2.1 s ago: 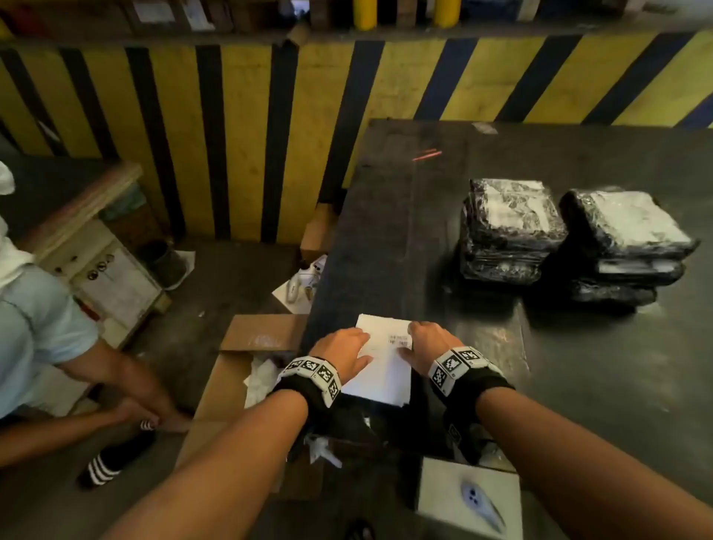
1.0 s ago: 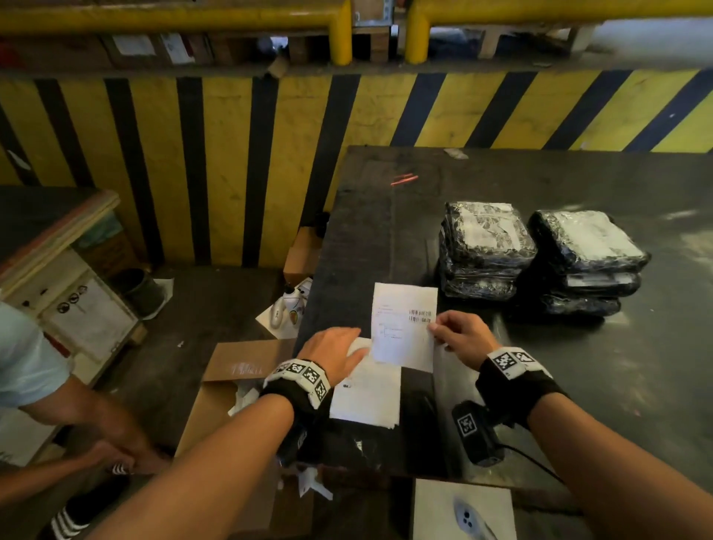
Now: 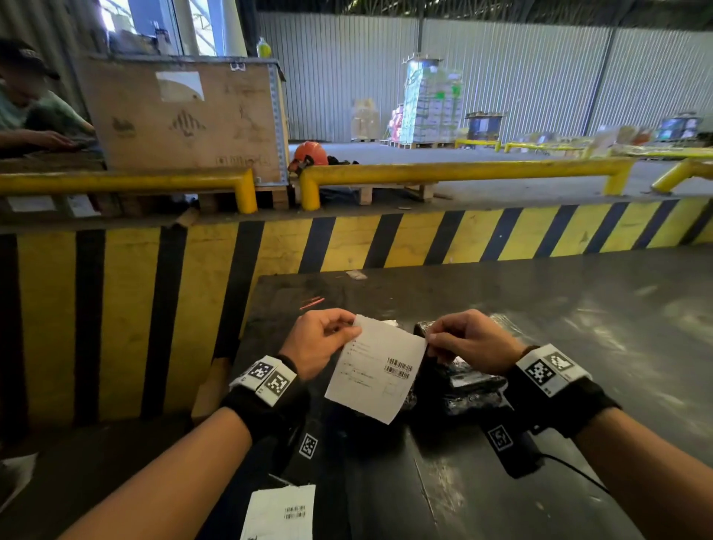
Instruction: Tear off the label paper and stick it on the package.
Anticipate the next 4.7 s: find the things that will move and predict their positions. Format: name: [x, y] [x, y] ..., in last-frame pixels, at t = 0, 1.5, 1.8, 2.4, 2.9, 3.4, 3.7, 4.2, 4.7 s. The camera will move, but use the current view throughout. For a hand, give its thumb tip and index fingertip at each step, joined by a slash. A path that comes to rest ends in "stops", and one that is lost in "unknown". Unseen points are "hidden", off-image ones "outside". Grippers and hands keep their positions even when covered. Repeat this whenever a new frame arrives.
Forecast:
white shipping label with barcodes: [377, 369] [413, 375] [398, 375] [344, 350] [243, 387] [199, 446] [216, 431] [330, 400] [412, 361]
white label backing paper: hidden hidden hidden [398, 334] [404, 374] [315, 432] [307, 446] hidden hidden
left hand: [357, 329]/[362, 322] [393, 325]/[393, 320] [391, 329]/[391, 324] [288, 342]/[295, 345] [186, 378]/[189, 379] [202, 402]/[206, 402] [216, 405]/[221, 406] [326, 349]/[330, 348] [378, 350]/[369, 345]
right hand: [425, 335]/[423, 346] [427, 333]/[425, 347] [403, 338]/[403, 343] [424, 350]/[424, 358] [427, 368]/[424, 377] [313, 425]/[315, 430] [304, 437]/[308, 441] [334, 371]/[339, 376] [424, 340]/[423, 338]

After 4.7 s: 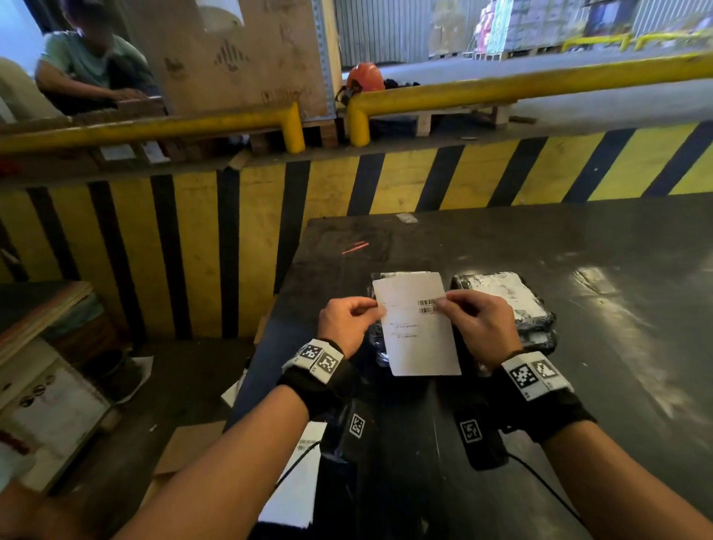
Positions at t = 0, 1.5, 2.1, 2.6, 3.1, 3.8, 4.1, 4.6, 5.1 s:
white shipping label with barcodes: [417, 324] [407, 286] [407, 295] [407, 296] [408, 301] [408, 300] [404, 295] stops
left hand: [384, 308]/[377, 302] [382, 272]/[383, 275] [382, 282]/[383, 284] [382, 266]/[383, 260] [402, 285]/[402, 271] [394, 287]/[397, 273] [388, 289]/[388, 274] [378, 302]/[384, 292] [381, 321]/[389, 300]
right hand: [436, 301]/[438, 298] [424, 269]/[427, 271] [422, 280]/[425, 279] [423, 272]/[424, 268] [408, 281]/[412, 271] [414, 283]/[416, 272] [406, 283]/[411, 272] [416, 297]/[420, 288] [427, 324]/[429, 302]

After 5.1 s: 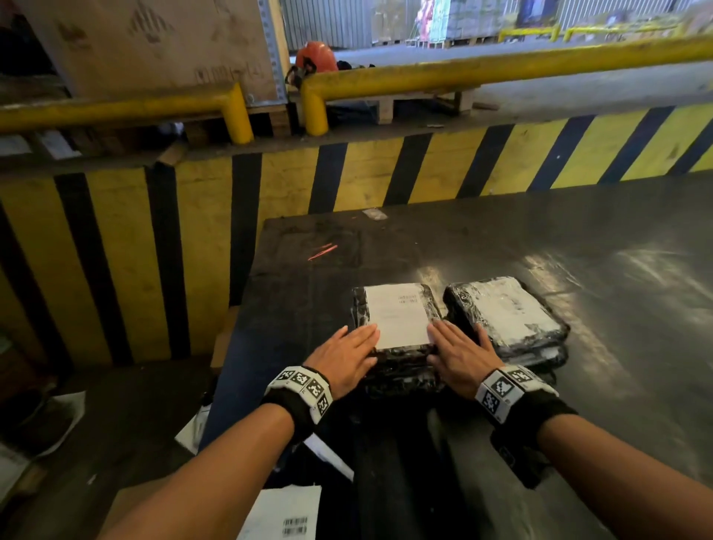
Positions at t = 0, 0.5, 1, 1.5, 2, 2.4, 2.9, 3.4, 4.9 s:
white shipping label with barcodes: [399, 315] [399, 315] [397, 315] [396, 313] [392, 302] [399, 309] [422, 500] outside outside
white shipping label with barcodes and three black marks: [281, 515] [281, 515] [281, 515] [281, 515] [281, 515] [281, 515] [281, 515] [281, 515] outside
black plastic-wrapped package: [399, 322] [399, 322] [397, 321] [396, 319] [392, 308] [398, 318] [426, 515] outside outside
left hand: [374, 354]/[381, 324] [370, 372]/[379, 340] [372, 330]/[358, 310] [372, 319]/[359, 310] [369, 310]/[362, 308] [374, 315]/[370, 303] [384, 499]/[370, 472] outside/[372, 503] outside
right hand: [430, 353]/[427, 322] [414, 374]/[412, 337] [417, 328]/[425, 306] [417, 320]/[427, 300] [415, 306]/[424, 290] [427, 320]/[436, 300] [447, 497]/[451, 451] outside/[463, 499] [317, 528]/[328, 506]

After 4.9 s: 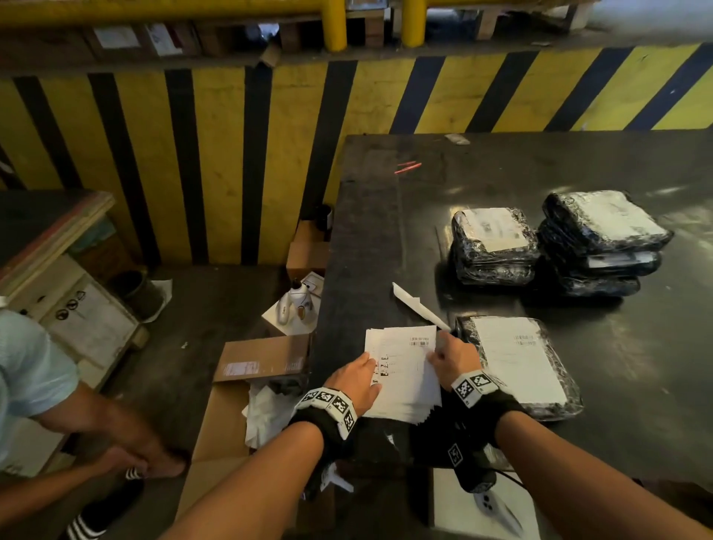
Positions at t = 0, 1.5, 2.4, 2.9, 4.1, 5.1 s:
white shipping label with barcodes and three black marks: [401, 372] [442, 269] [516, 267] [506, 282] [364, 235] [343, 291]
white label backing paper: hidden hidden hidden hidden [521, 232] [417, 327]
left hand: [381, 381]/[375, 360] [428, 226]/[441, 217] [491, 222]/[495, 224] [493, 224]/[496, 219] [313, 217]/[313, 216] [340, 239]/[341, 236]
right hand: [432, 351]/[436, 341] [516, 244]/[506, 256] [513, 238]/[515, 249] [502, 235]/[503, 235] [577, 231]/[577, 231] [403, 256]/[405, 253]

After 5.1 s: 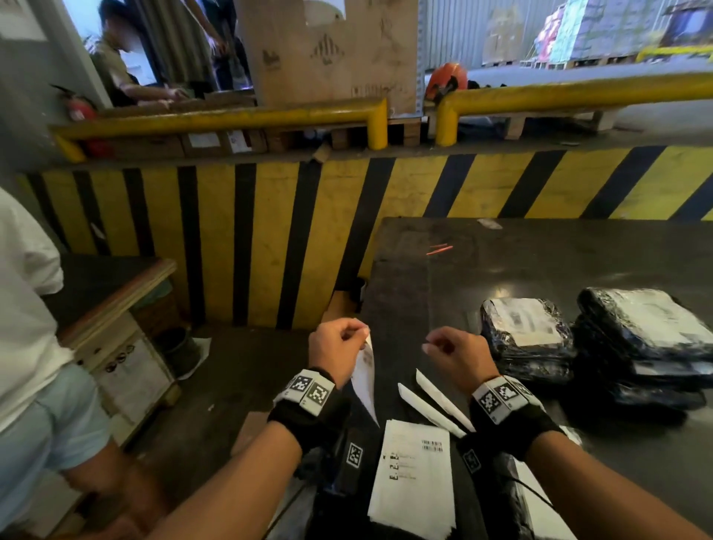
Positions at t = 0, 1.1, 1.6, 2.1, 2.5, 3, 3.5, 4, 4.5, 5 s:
white shipping label with barcodes and three black marks: [364, 376] [651, 339] [572, 305] [545, 299] [537, 307] [531, 313] [529, 319] [527, 322] stops
left hand: [363, 327]/[365, 323] [594, 320]/[580, 306] [535, 286]/[538, 274] [514, 279]/[516, 270] [506, 291]/[506, 283] [504, 297]/[502, 290] [500, 302]/[498, 299] [499, 304]/[495, 298] [522, 306]/[519, 294] [520, 295]/[516, 294]
right hand: [425, 347]/[428, 343] [683, 321]/[697, 327] [600, 289]/[603, 287] [569, 282]/[569, 277] [559, 292]/[557, 286] [554, 300]/[553, 296] [555, 306]/[550, 303] [545, 314]/[552, 309] [527, 303]/[519, 296] [528, 300]/[520, 290]

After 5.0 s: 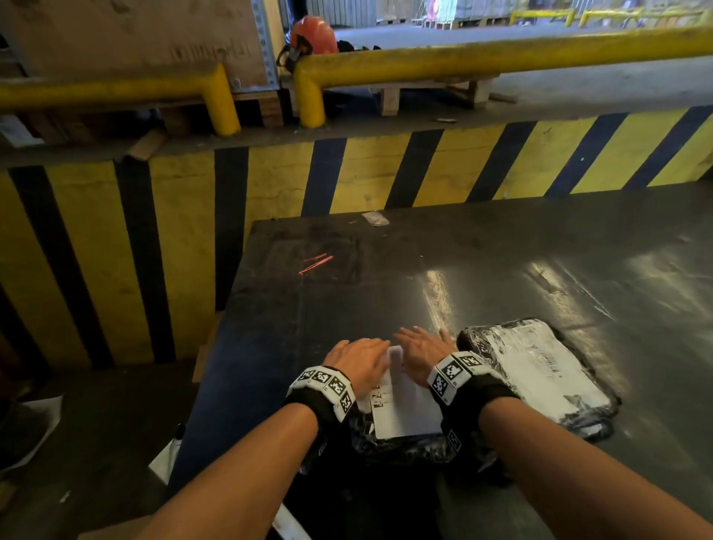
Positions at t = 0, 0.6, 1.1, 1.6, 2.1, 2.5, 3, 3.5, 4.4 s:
white shipping label with barcodes and three black marks: [400, 393] [398, 393] [400, 390] [396, 391] [396, 391] [396, 391] [396, 389] [394, 382] [400, 351]
small black plastic-wrapped package: [401, 399] [401, 399] [401, 399] [401, 399] [401, 399] [401, 399] [396, 389] [397, 383] [401, 347]
left hand: [388, 355]/[387, 345] [392, 392]/[387, 356] [379, 392]/[371, 358] [377, 420]/[379, 388] [389, 461]/[397, 413] [369, 455]/[369, 413] [377, 407]/[359, 386] [373, 397]/[365, 380] [369, 364]/[362, 353]
right hand: [401, 355]/[395, 336] [401, 373]/[397, 347] [412, 382]/[421, 354] [426, 414]/[426, 381] [424, 453]/[418, 408] [444, 448]/[455, 404] [426, 415]/[437, 381] [425, 406]/[439, 371] [435, 380]/[448, 351]

